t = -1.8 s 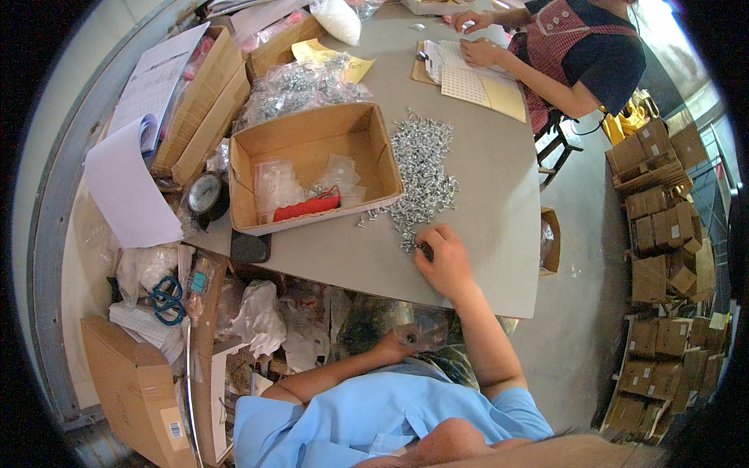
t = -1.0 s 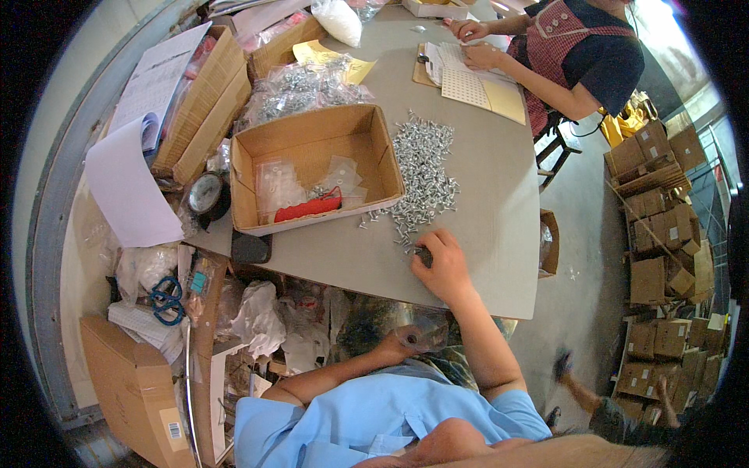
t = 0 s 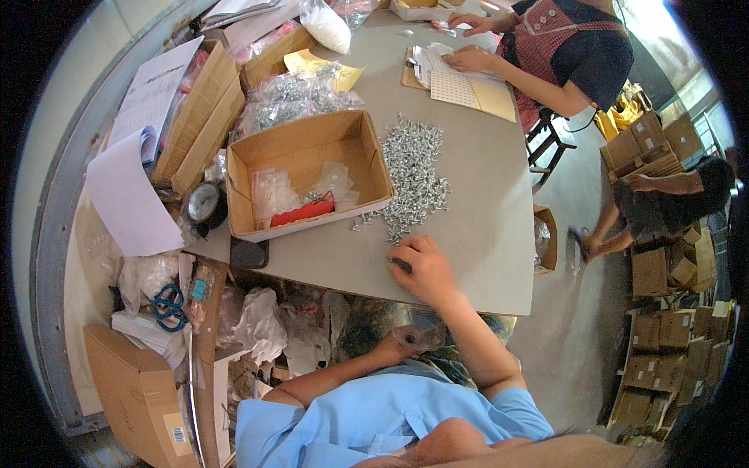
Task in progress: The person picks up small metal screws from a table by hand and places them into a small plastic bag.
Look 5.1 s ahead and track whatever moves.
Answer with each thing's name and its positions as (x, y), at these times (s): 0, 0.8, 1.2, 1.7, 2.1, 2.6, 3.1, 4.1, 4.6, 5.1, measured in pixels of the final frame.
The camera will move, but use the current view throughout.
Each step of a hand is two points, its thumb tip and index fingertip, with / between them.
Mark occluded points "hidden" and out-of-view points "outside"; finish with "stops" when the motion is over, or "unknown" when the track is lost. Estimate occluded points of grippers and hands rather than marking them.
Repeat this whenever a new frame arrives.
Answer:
small clear plastic bag: hidden hidden hidden (392, 319) (386, 288) hidden hidden hidden hidden hidden
small clear plastic bag: hidden hidden hidden hidden hidden hidden (325, 171) (368, 328) hidden hidden
handful of small metal screws: (401, 263) (428, 303) hidden hidden hidden hidden hidden hidden hidden hidden
handful of small metal screws: hidden hidden hidden hidden hidden (395, 236) (432, 234) (435, 265) stops
left hand: (425, 350)/(417, 345) (420, 345)/(409, 339) (380, 363)/(387, 334) (392, 318)/(389, 312) (367, 267)/(363, 263) (335, 173)/(339, 167) (326, 167)/(324, 156) (376, 315)/(374, 312) (397, 352)/(392, 345) (421, 353)/(415, 345)
right hand: (398, 265)/(397, 255) (419, 307)/(418, 300) (382, 346)/(377, 337) (403, 323)/(408, 315) (420, 314)/(422, 307) (377, 293)/(369, 263) (417, 282)/(423, 245) (444, 278)/(448, 254) (449, 282)/(452, 271) (436, 278)/(439, 262)

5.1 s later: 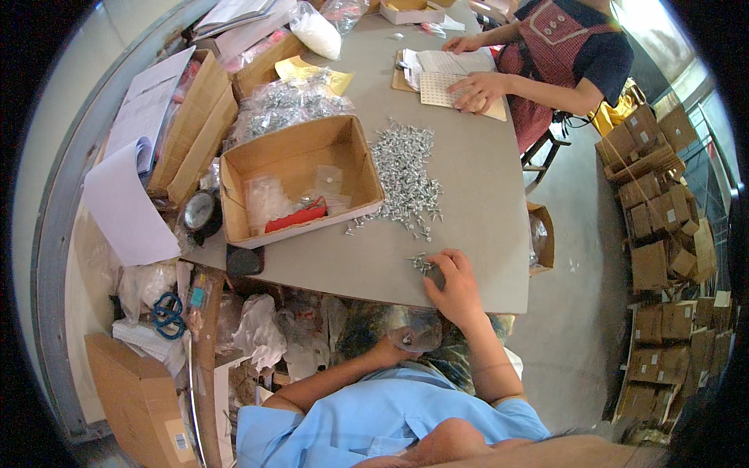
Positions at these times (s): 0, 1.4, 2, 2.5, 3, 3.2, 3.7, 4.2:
handful of small metal screws: (425, 264) (433, 247) (423, 249) (442, 269) (431, 260) (424, 313) (432, 307) hidden
left hand: (420, 355)/(413, 347) (425, 353)/(416, 344) (424, 356)/(415, 345) (424, 356)/(416, 346) (424, 355)/(415, 347) (421, 351)/(415, 345) (414, 348)/(408, 342) (384, 364)/(387, 335)
right hand: (432, 280)/(434, 264) (431, 252)/(433, 238) (421, 248)/(422, 236) (427, 272)/(426, 265) (427, 261)/(428, 255) (425, 310)/(423, 305) (424, 306)/(423, 300) (383, 352)/(380, 342)

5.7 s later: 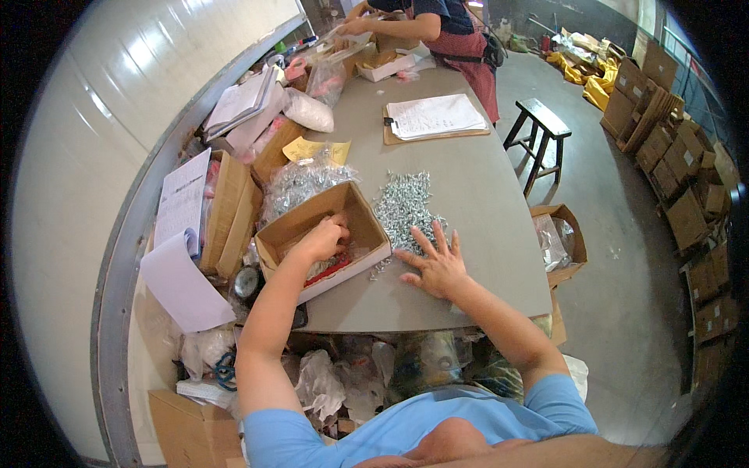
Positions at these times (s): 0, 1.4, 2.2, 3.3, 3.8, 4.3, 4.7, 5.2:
clear plastic funnel: (435, 355) (435, 355) (456, 356) (462, 359) stops
left hand: (341, 247)/(341, 238) (401, 345)/(397, 349) (459, 382)/(454, 371) (469, 381)/(463, 367) (467, 376)/(461, 368) (471, 377)/(465, 361) stops
right hand: (403, 278)/(402, 248) (456, 299)/(451, 272) (471, 304)/(467, 287) (462, 308)/(461, 297) (445, 302)/(445, 291) (433, 305)/(435, 291) (429, 300)/(432, 295) (438, 291)/(443, 272)

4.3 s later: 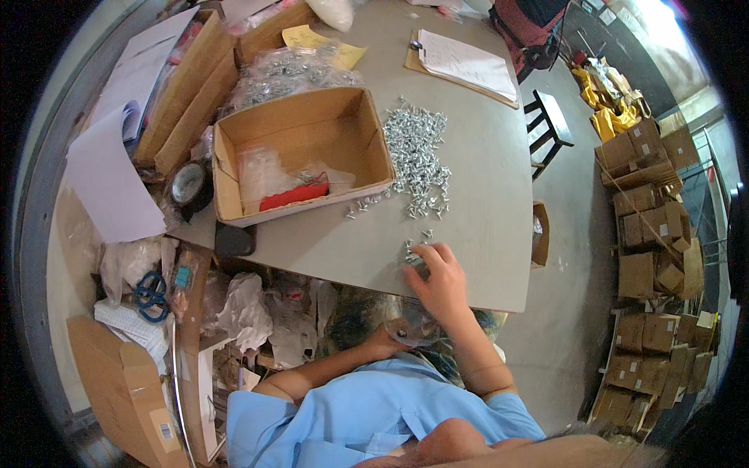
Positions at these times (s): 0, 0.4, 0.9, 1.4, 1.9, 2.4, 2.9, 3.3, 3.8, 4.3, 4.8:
clear plastic funnel: (412, 325) (411, 327) (414, 324) (413, 323) (409, 322) (387, 322) (404, 332) (403, 331) (408, 326) stops
small clear plastic bag: hidden hidden hidden hidden hidden (356, 331) (390, 317) (393, 318) (406, 309) hidden hidden
handful of small metal screws: (415, 254) (415, 260) (428, 249) (409, 258) (434, 296) hidden hidden hidden hidden hidden hidden
left hand: (418, 349)/(412, 328) (414, 347)/(409, 333) (417, 346)/(413, 331) (416, 346)/(408, 335) (413, 341)/(408, 334) (369, 353)/(371, 334) (382, 314)/(381, 309) (389, 305)/(386, 302) (404, 300)/(400, 296) (310, 82)/(302, 78) (315, 163)/(315, 157)
right hand: (409, 268)/(415, 253) (405, 260)/(410, 255) (419, 254)/(430, 233) (400, 256)/(405, 247) (418, 301)/(422, 302) (389, 344)/(381, 330) (401, 323)/(406, 317) (402, 321)/(408, 312) (414, 314)/(419, 308) (435, 284)/(440, 273) (397, 241)/(415, 188)

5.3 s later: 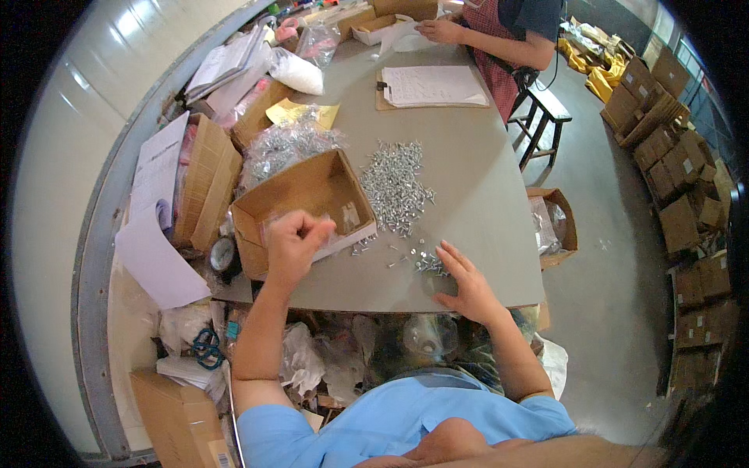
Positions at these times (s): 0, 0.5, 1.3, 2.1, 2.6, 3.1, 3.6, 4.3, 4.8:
clear plastic funnel: (429, 336) (429, 336) (442, 339) (447, 339) (449, 338) (451, 339) (452, 337) (452, 337) (443, 339)
small clear plastic bag: (326, 228) (388, 352) hidden hidden hidden hidden hidden hidden hidden
handful of small metal screws: (429, 262) (433, 265) (432, 263) (433, 264) (438, 278) (432, 284) (407, 253) (414, 258) (440, 324)
left hand: (328, 225)/(318, 235) (390, 354)/(383, 353) (447, 360)/(447, 346) (453, 357)/(446, 346) (453, 358)/(447, 349) (455, 359)/(448, 352) (454, 357)/(446, 350) (454, 358)/(445, 351) (451, 351)/(442, 347)
right hand: (440, 298)/(438, 250) (446, 283)/(446, 262) (441, 272)/(442, 259) (428, 270)/(434, 256) (429, 292)/(426, 279) (425, 287)/(424, 280) (397, 261)/(400, 237) (409, 260)/(407, 250) (439, 324)/(436, 318)

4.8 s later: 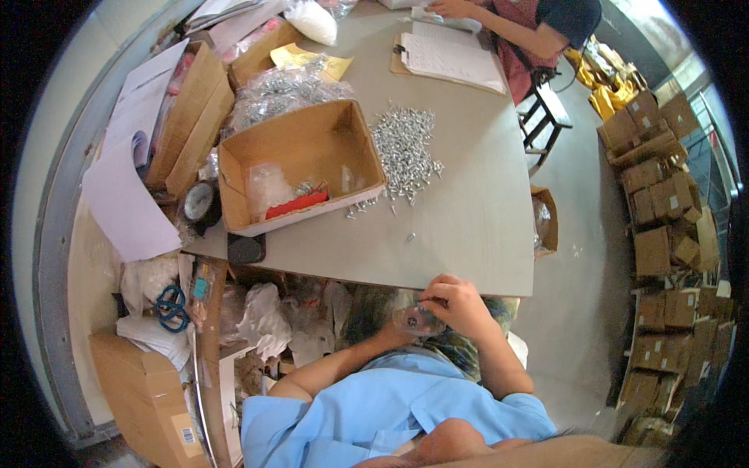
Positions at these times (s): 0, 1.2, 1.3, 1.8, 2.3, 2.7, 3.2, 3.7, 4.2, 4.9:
small clear plastic bag: hidden (389, 322) (401, 316) (411, 318) hidden hidden hidden hidden hidden hidden
small clear plastic bag: hidden hidden hidden hidden hidden hidden (339, 169) (359, 252) (401, 295) (387, 290)
handful of small metal screws: hidden hidden hidden hidden hidden (414, 182) (423, 217) (407, 241) (423, 239) (422, 240)
left hand: (428, 331)/(419, 325) (406, 341)/(411, 302) (404, 323)/(404, 302) (410, 314)/(404, 311) (305, 87)/(298, 90) (341, 181)/(345, 171) (337, 164)/(340, 155) (374, 251)/(369, 245) (405, 297)/(401, 291) (388, 289)/(388, 291)
right hand: (428, 303)/(426, 296) (407, 338)/(406, 326) (412, 327)/(416, 317) (420, 322)/(423, 315) (413, 275)/(414, 256) (392, 216)/(395, 184) (418, 248)/(432, 209) (405, 267)/(409, 228) (409, 302)/(409, 277) (440, 244)/(426, 230)

